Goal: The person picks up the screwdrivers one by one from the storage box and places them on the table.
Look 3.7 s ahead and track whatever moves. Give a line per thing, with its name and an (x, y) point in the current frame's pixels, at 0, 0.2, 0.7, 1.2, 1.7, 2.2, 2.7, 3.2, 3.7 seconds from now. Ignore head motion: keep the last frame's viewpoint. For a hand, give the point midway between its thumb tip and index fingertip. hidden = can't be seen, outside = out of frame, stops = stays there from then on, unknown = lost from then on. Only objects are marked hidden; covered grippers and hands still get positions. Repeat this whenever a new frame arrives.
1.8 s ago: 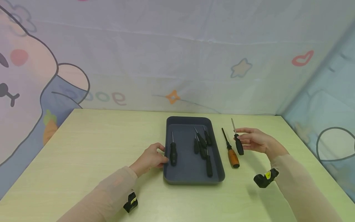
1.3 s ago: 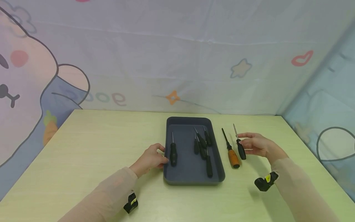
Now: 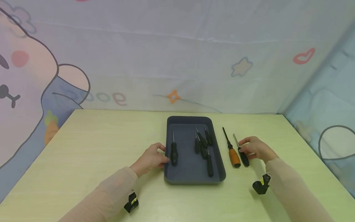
right hand: (234, 146) (234, 146) (234, 146) (235, 145) (236, 142) (235, 136) (230, 131) (222, 127) (214, 127)

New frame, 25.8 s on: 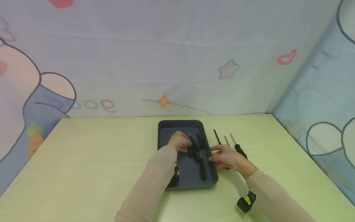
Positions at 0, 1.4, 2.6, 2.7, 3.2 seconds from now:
small black screwdriver: (190, 147) (183, 150) (187, 143) (188, 141) (184, 140)

